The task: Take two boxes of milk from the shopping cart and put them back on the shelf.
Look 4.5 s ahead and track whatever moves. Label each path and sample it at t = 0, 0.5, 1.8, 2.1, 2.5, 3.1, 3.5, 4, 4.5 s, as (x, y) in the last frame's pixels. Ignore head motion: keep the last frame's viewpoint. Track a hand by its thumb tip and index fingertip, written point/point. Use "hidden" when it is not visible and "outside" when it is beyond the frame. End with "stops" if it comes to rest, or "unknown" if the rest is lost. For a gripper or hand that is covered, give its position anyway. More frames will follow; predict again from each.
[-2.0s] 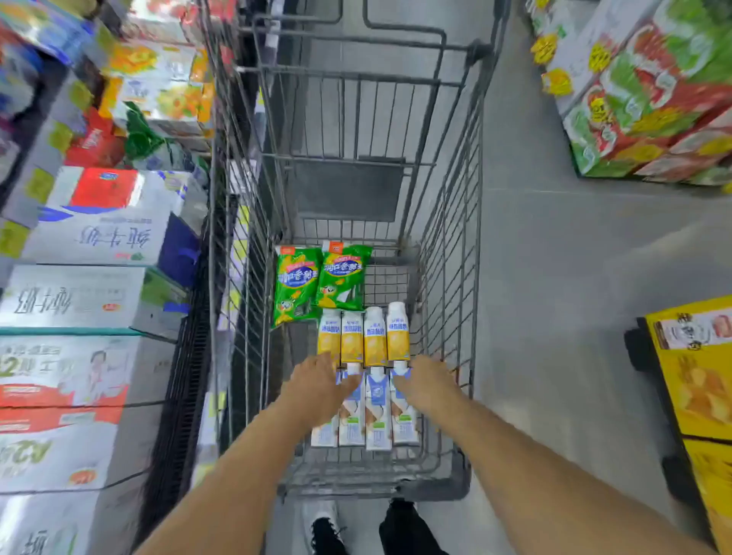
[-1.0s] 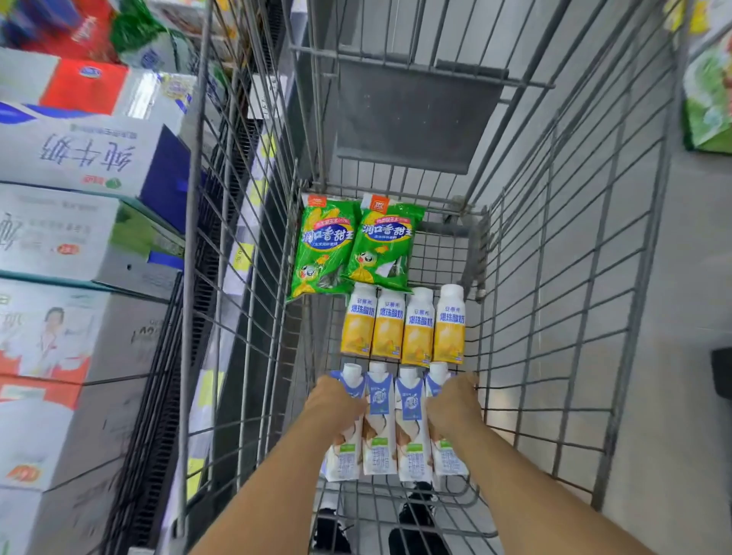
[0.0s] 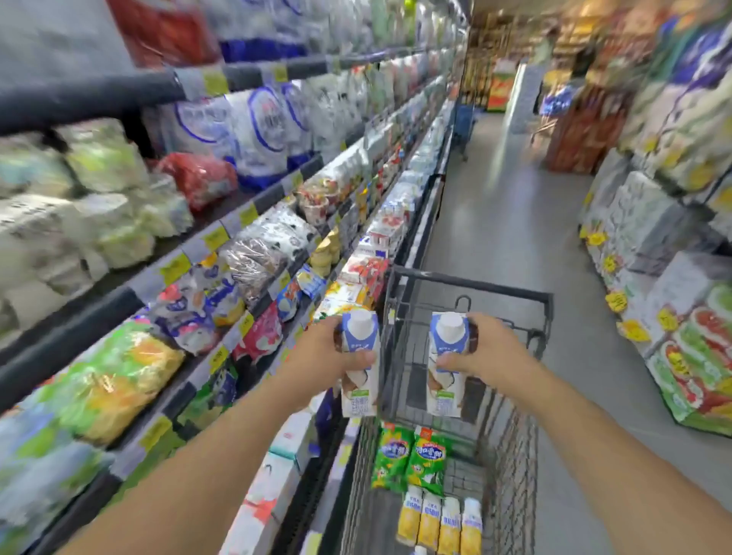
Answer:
blue and white milk carton: (359, 364) (66, 547) hidden hidden hidden hidden hidden hidden hidden
blue and white milk carton: (447, 364) (235, 444) hidden hidden hidden hidden hidden hidden hidden
left hand: (375, 354)/(367, 334) (92, 517)/(46, 469) unknown
right hand: (432, 365)/(446, 334) (206, 460)/(202, 399) unknown

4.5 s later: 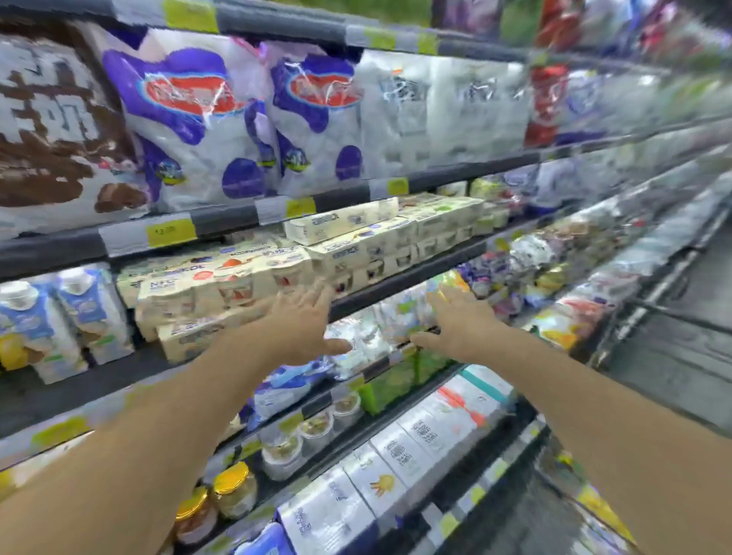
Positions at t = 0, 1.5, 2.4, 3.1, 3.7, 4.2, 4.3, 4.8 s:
blue and white milk carton: hidden (620, 500) (591, 549) (632, 441) (629, 283) (498, 287) (440, 305) (79, 465)
blue and white milk carton: hidden (643, 511) outside (657, 453) (672, 282) (533, 284) (478, 296) (193, 392)
left hand: (364, 341)/(339, 285) (634, 487)/(617, 466) (606, 545)/(591, 528) (642, 448)/(630, 433) (634, 285)/(622, 270) (497, 283)/(476, 269) (447, 295)/(429, 281) (97, 435)/(45, 426)
right hand: (421, 334)/(441, 291) (663, 486)/(674, 501) (605, 553)/outside (647, 450)/(659, 443) (653, 284)/(665, 268) (517, 283)/(513, 260) (471, 295)/(465, 266) (159, 399)/(172, 353)

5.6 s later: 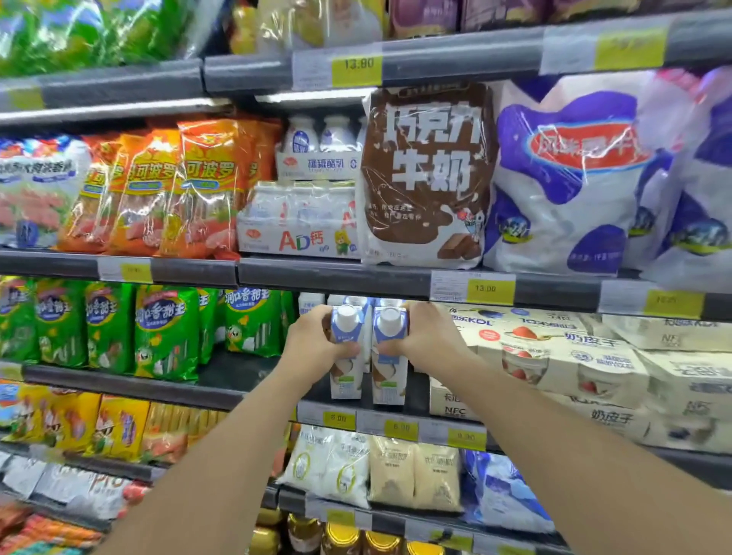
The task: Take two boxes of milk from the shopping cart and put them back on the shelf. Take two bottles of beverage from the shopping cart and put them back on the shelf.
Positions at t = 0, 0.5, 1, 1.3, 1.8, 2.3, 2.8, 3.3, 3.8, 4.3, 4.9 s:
left hand: (361, 350)/(347, 320) (352, 360)/(346, 345) (352, 359)/(346, 343) (352, 359)/(347, 342) (377, 383)/(368, 357) (606, 517)/(600, 413) unknown
right hand: (377, 348)/(401, 339) (386, 343)/(401, 307) (383, 344)/(401, 309) (381, 343)/(399, 308) (408, 352)/(448, 330) outside unknown

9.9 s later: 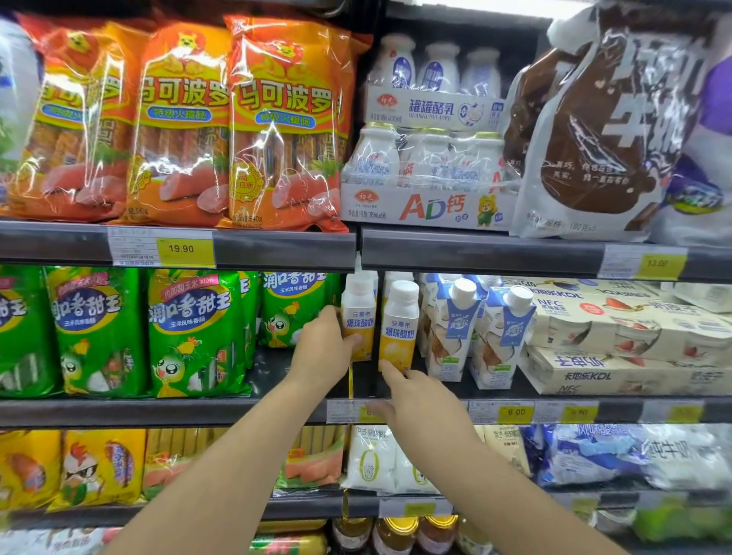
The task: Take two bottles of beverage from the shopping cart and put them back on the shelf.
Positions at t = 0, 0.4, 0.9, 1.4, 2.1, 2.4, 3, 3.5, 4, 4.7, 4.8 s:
left hand: (359, 334)/(343, 315) (360, 335)/(345, 320) (359, 335)/(345, 322) (365, 331)/(349, 319) (369, 357)/(344, 337) (507, 409)/(466, 370) outside outside outside outside outside
right hand: (368, 398)/(381, 363) (363, 384)/(385, 358) (383, 370)/(400, 357) (379, 377)/(410, 352) (385, 371)/(402, 372) (519, 393)/(529, 391) outside unknown

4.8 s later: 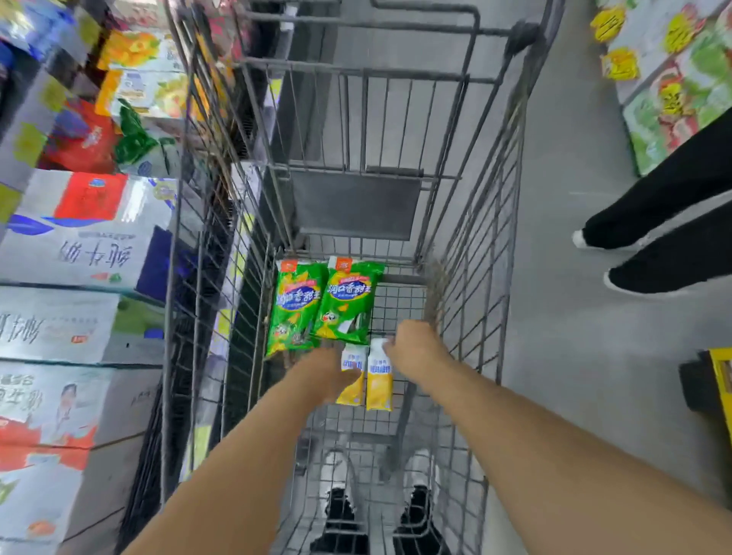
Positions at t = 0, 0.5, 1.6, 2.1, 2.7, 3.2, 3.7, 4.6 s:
yellow and white yogurt drink bottle: (352, 375) (354, 375) (238, 257) hidden hidden hidden hidden hidden
yellow and white yogurt drink bottle: (379, 374) (379, 375) (349, 219) hidden hidden hidden hidden hidden
left hand: (355, 362)/(332, 363) (361, 368)/(347, 367) (259, 267)/(252, 272) unknown
right hand: (391, 342)/(402, 346) (373, 373)/(389, 373) (322, 254)/(358, 206) unknown

